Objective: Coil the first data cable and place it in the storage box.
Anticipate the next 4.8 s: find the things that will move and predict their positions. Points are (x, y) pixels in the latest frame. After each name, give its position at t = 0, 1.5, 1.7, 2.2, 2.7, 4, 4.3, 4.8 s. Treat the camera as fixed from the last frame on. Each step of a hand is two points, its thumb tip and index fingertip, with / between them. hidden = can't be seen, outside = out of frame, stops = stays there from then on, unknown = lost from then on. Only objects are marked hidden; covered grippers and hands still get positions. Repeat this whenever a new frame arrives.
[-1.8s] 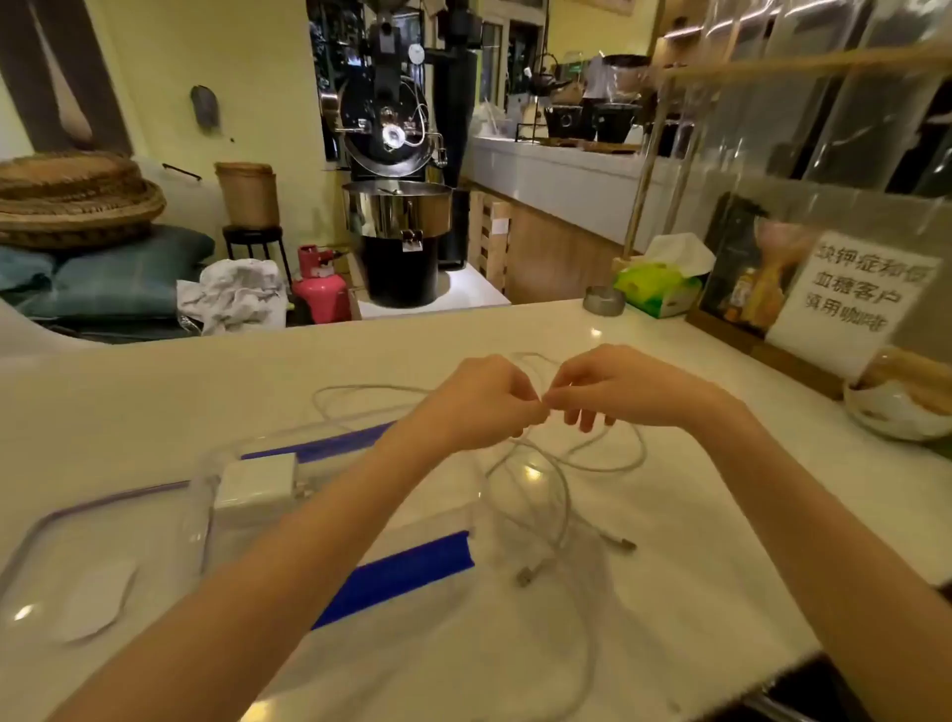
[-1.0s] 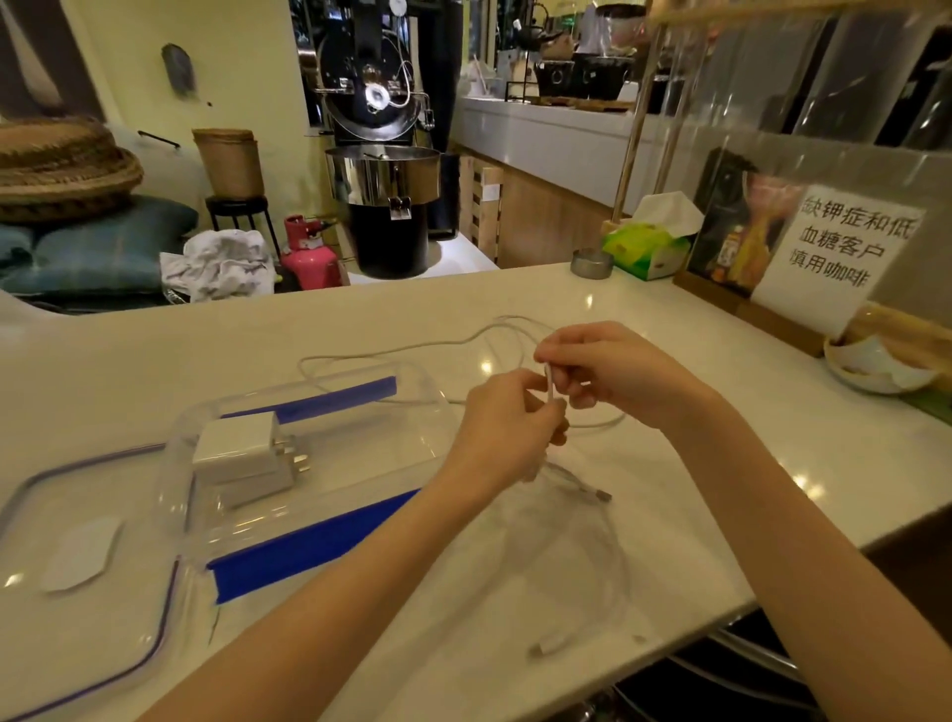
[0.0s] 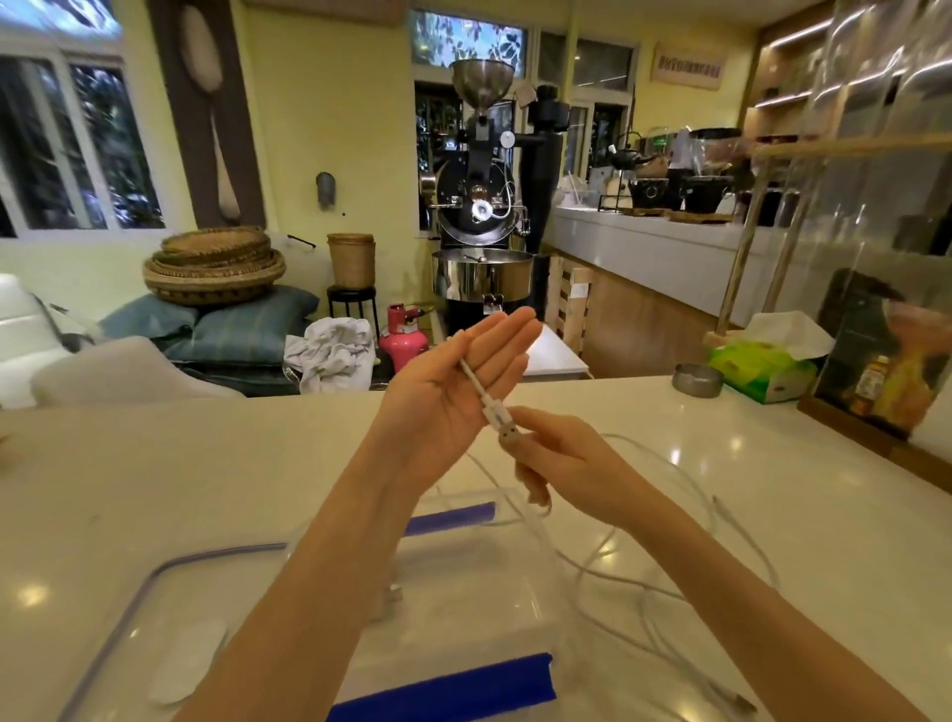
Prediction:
white data cable: (513, 447) (584, 541) (562, 566) (587, 539) (574, 503) (476, 470) (496, 466) (509, 442)
left hand: (465, 330)/(517, 312) (492, 336)/(519, 345) (484, 318)/(508, 333) (540, 384)/(553, 438) (537, 412)/(515, 458) (414, 325)/(423, 355) (476, 375)/(474, 405) (521, 402)/(537, 473)
right hand: (496, 430)/(479, 440) (506, 438)/(489, 463) (495, 485)/(482, 500) (514, 466)/(498, 469) (542, 425)/(531, 440) (497, 478)/(494, 488) (516, 452)/(518, 461) (527, 398)/(522, 390)

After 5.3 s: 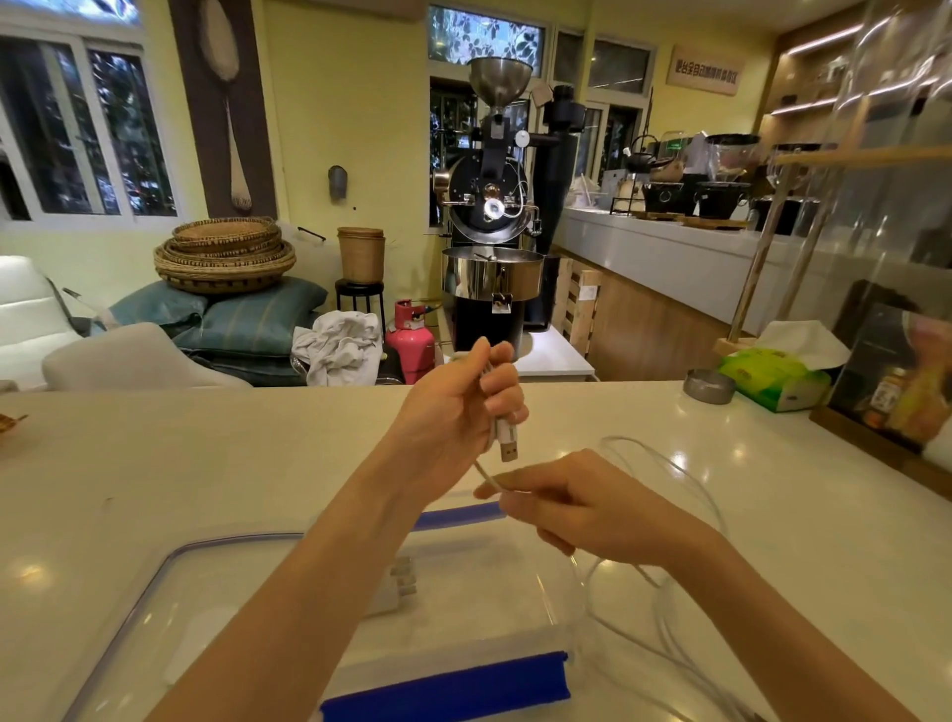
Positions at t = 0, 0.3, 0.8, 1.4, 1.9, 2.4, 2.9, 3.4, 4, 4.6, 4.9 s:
white data cable: (494, 432) (487, 461) (505, 439) (464, 437) (494, 453) (503, 473) (528, 459) (513, 451) (503, 469) (506, 458) (495, 431)
left hand: (488, 337)/(508, 355) (506, 407)/(525, 448) (543, 387)/(546, 464) (463, 351)/(493, 404) (511, 388)/(533, 449) (540, 392)/(536, 491) (522, 422)/(534, 438) (496, 406)/(508, 449) (500, 412)/(544, 429) (490, 404)/(526, 448) (473, 391)/(491, 437)
right hand: (497, 492)/(466, 491) (521, 483)/(511, 481) (551, 405)/(526, 408) (487, 556)/(457, 559) (483, 489)/(471, 490) (510, 428)/(499, 434) (528, 388)/(522, 408) (527, 385)/(523, 403) (504, 437)/(474, 425) (505, 423)/(494, 428) (531, 390)/(481, 408)

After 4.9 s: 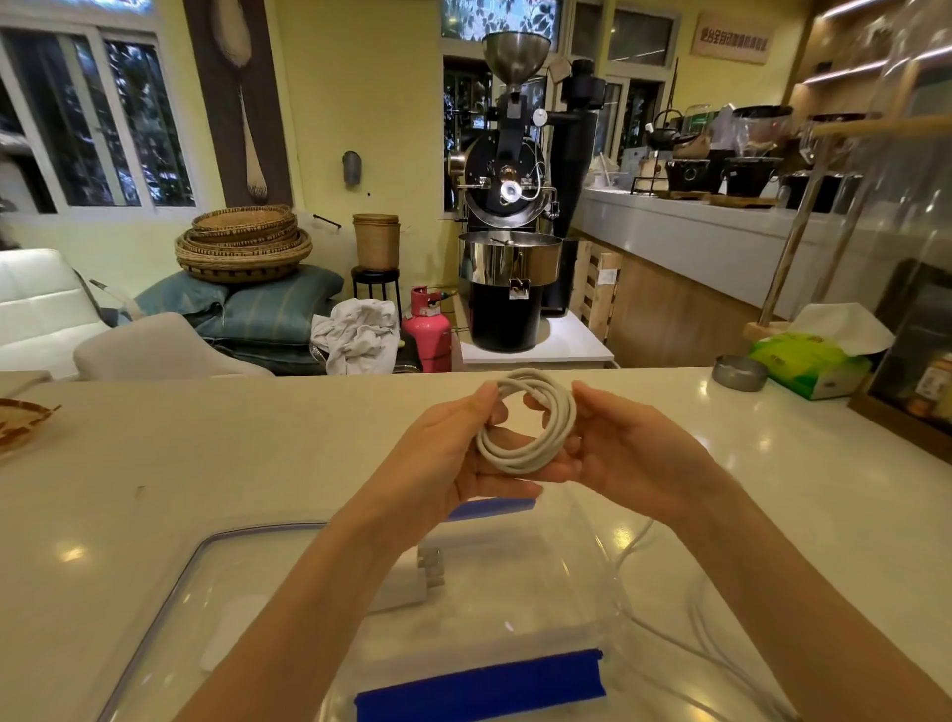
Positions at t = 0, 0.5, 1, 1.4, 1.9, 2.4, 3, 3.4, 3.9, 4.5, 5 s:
white data cable: (527, 424) (531, 450) (522, 484) (514, 470) (526, 474) (543, 484) (554, 513) (552, 479) (555, 446) (529, 506) (523, 556)
left hand: (504, 383)/(524, 431) (516, 402)/(511, 458) (516, 442)/(501, 492) (510, 427)/(516, 482) (518, 446)/(532, 471) (522, 463)/(532, 493) (524, 489)/(530, 514) (498, 460)/(519, 496) (508, 433)/(520, 432) (511, 483)/(511, 504) (504, 527)/(492, 550)
right hand: (564, 382)/(511, 400) (565, 422)/(548, 435) (550, 446)/(540, 486) (533, 442)/(511, 463) (536, 432)/(545, 482) (535, 451)/(576, 488) (536, 479)/(588, 510) (539, 436)/(565, 475) (554, 394)/(580, 447) (524, 473)/(526, 487) (528, 513)/(539, 499)

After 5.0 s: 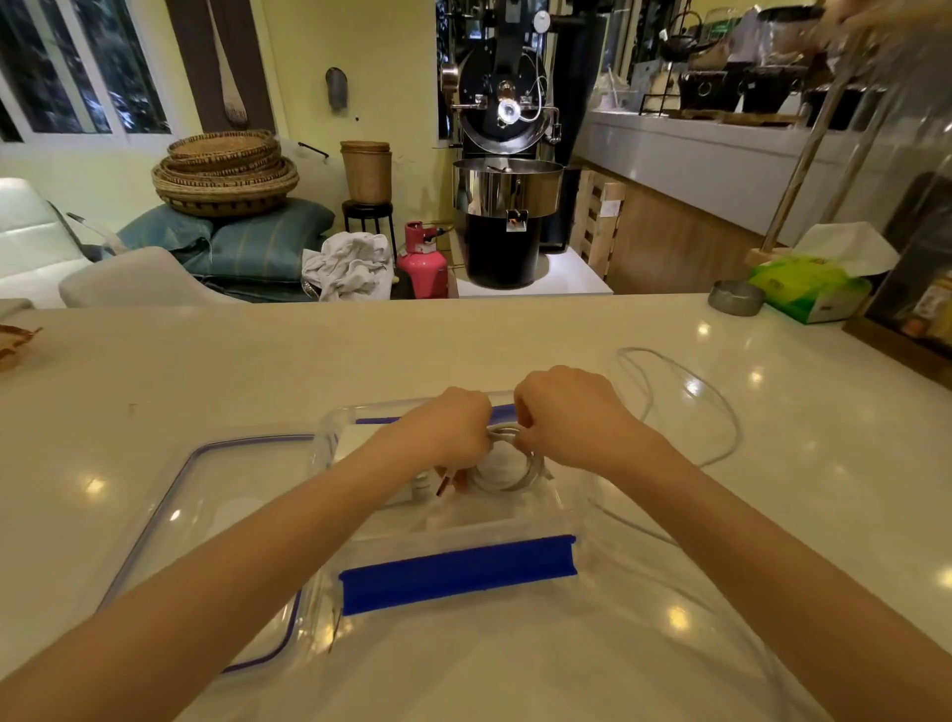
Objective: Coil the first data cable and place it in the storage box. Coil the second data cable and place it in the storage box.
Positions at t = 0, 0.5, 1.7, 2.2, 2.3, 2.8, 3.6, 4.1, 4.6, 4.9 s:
white data cable: (654, 409) (654, 409) (727, 471) (639, 368) (614, 338) (565, 307) (503, 373) (511, 318) (481, 290) (463, 293)
left hand: (487, 434)/(475, 454) (479, 429)/(469, 427) (767, 571)/(763, 557) (679, 338)/(741, 341) (661, 304)/(716, 300) (603, 298)/(640, 322) (484, 253)/(525, 237) (517, 275)/(577, 347) (474, 201)/(535, 199) (427, 181)/(484, 179)
right hand: (511, 420)/(522, 408) (503, 419)/(507, 411) (696, 427)/(688, 429) (641, 307)/(611, 281) (607, 318)/(597, 248) (536, 291)/(517, 286) (497, 383)/(478, 377) (526, 277)/(518, 262) (508, 294)/(472, 313) (475, 347)/(455, 349)

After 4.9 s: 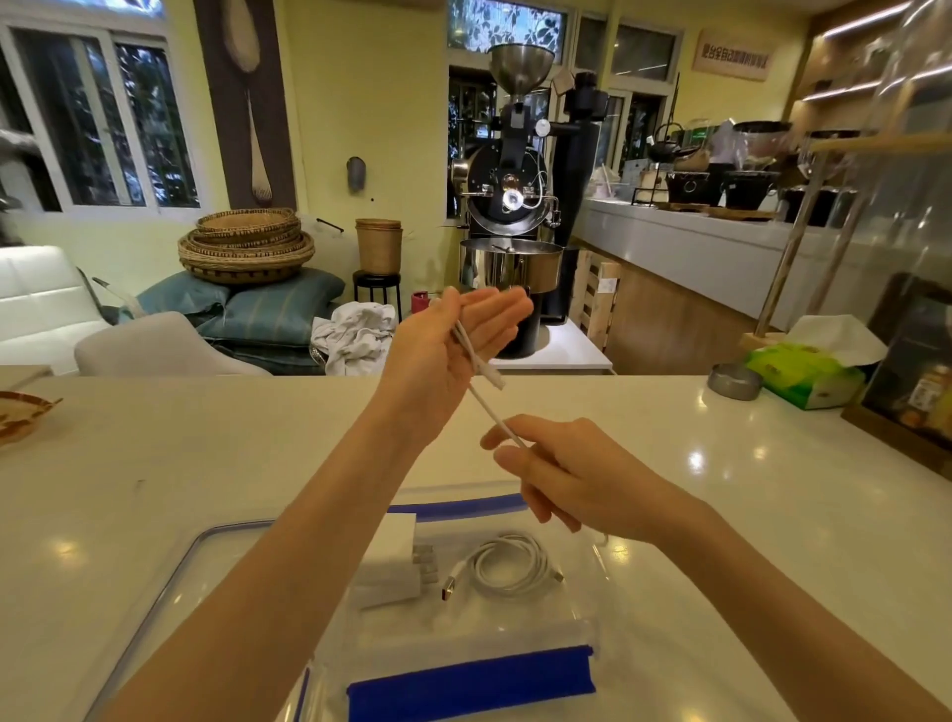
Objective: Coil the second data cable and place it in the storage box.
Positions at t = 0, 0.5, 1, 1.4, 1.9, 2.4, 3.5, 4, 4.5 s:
white data cable: (479, 387) (484, 456) (479, 418) (467, 396) (497, 479) (475, 409) (488, 443) (463, 389) (490, 494)
left hand: (451, 290)/(503, 290) (506, 401)/(528, 484) (473, 325)/(500, 340) (449, 325)/(490, 340) (531, 409)/(543, 501) (471, 315)/(507, 333) (508, 378)/(525, 471) (461, 320)/(488, 346) (528, 425)/(522, 503)
right hand: (492, 445)/(472, 444) (497, 428)/(495, 413) (501, 414)/(478, 445) (465, 478)/(453, 470) (520, 443)/(513, 433) (503, 414)/(487, 455) (533, 399)/(511, 410) (474, 488)/(454, 482) (486, 493)/(478, 481)

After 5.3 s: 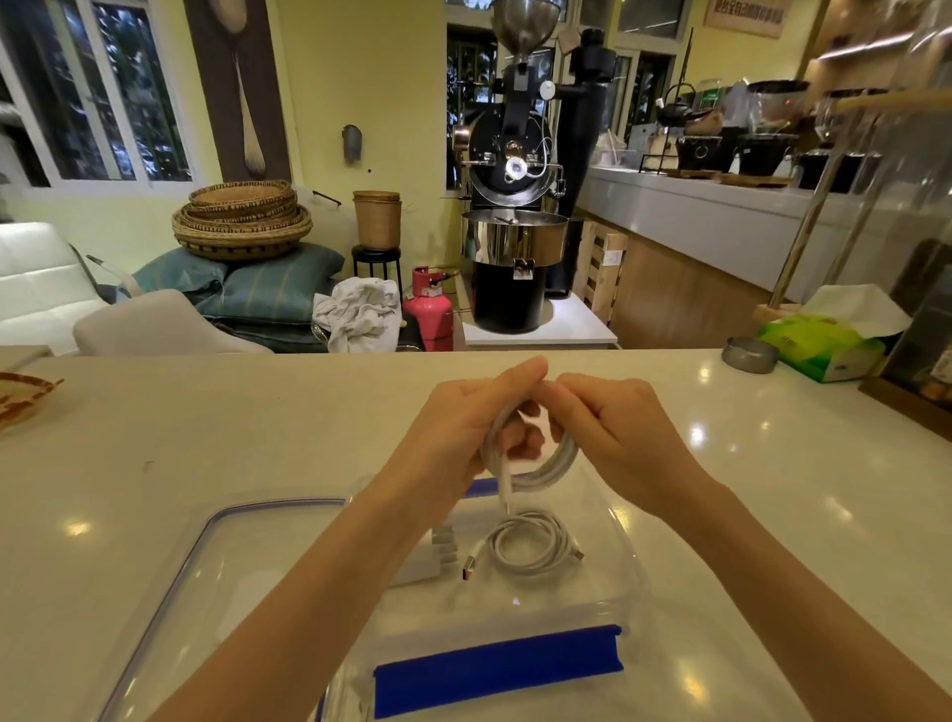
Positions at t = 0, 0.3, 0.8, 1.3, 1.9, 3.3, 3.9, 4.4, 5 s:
white data cable: (530, 444) (545, 422) (542, 415) (533, 423) (530, 463) (530, 418) (524, 401) (506, 390) (507, 469)
left hand: (558, 373)/(552, 427) (536, 394)/(538, 393) (513, 377)/(546, 402) (520, 393)/(523, 418) (525, 424)/(506, 470) (506, 375)/(508, 432) (500, 373)/(508, 422) (482, 364)/(487, 406) (502, 423)/(480, 468)
right hand: (531, 384)/(544, 431) (557, 359)/(563, 417) (561, 343)/(560, 417) (558, 368)/(548, 417) (549, 395)/(582, 443) (545, 374)/(505, 410) (574, 365)/(505, 381) (552, 390)/(527, 405) (584, 464)/(563, 483)

